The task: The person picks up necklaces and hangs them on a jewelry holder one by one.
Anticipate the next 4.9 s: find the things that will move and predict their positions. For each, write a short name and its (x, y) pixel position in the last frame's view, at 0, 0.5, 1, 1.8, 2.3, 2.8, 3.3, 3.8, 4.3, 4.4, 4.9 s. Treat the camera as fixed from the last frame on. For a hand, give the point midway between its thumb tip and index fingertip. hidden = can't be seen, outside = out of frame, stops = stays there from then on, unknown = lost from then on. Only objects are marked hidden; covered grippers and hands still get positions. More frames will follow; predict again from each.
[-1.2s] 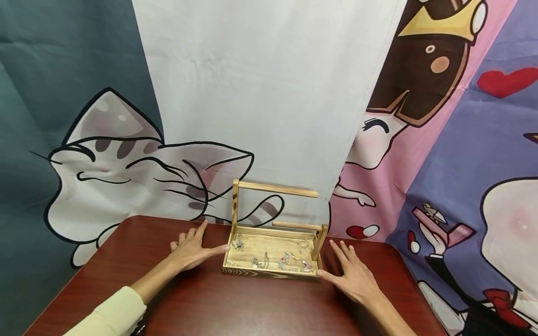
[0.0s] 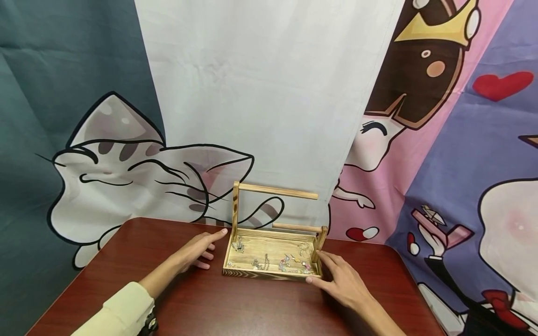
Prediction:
pastel beaded necklace: (293, 262) (293, 262) (293, 262) (293, 262) (285, 262) (283, 261) (279, 258) (275, 253) (274, 251) stops
left hand: (219, 236) (223, 237) (223, 245) (227, 250) stops
right hand: (311, 266) (303, 271) (292, 272) (285, 274) (283, 276) (281, 275) (274, 273) (270, 265) unknown

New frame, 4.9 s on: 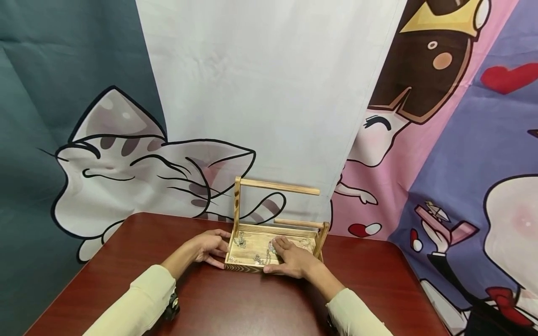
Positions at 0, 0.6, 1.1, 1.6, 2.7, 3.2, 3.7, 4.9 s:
pastel beaded necklace: (272, 247) (273, 248) (274, 247) (274, 247) (276, 248) (278, 246) (281, 244) (283, 241)
right hand: (267, 256) (279, 245) (282, 244) (282, 244) (284, 241) (283, 239) (285, 234) (284, 229)

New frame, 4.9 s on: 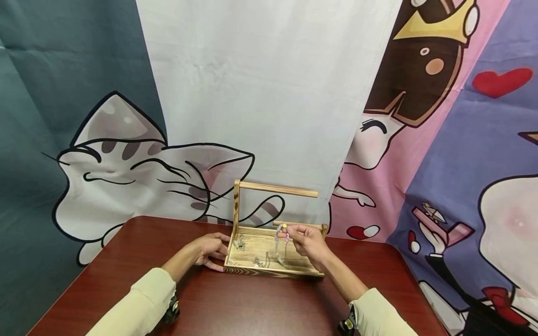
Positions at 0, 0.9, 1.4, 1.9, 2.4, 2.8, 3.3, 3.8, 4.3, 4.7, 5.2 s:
pastel beaded necklace: (282, 243) (285, 231) (291, 224) (295, 209) (309, 195) (315, 186) (323, 175) (330, 173) (321, 180) (316, 186) (306, 194)
right hand: (283, 231) (292, 211) (296, 201) (306, 187) (319, 171) (325, 158) (334, 147) (339, 144) (331, 154) (323, 163) (314, 171)

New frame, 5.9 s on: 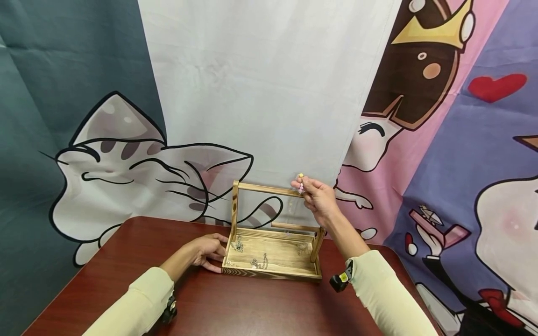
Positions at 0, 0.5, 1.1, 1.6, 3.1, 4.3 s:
pastel beaded necklace: (294, 200) (283, 200) (272, 202) (259, 205) (246, 208) (246, 208)
right hand: (299, 179) (285, 179) (274, 180) (261, 182) (245, 193) (244, 210)

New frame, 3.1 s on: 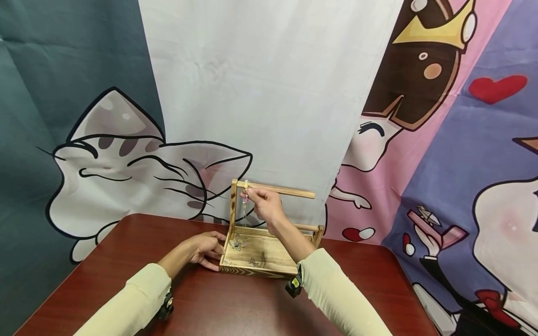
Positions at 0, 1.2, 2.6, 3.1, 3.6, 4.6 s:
silver necklace with dark pendant: (236, 245) (236, 245) (236, 245) hidden hidden (263, 246)
right hand: (243, 191) (243, 208) (235, 238) (232, 246) (241, 248) (266, 250)

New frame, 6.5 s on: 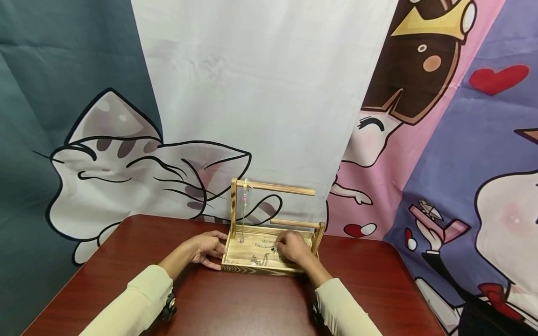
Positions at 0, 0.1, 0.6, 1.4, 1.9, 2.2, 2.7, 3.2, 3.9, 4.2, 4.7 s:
right hand: (275, 246) (275, 246) (281, 250) (278, 247) (280, 247) (279, 246) (275, 242) (272, 244) (273, 236) (271, 234) (273, 225)

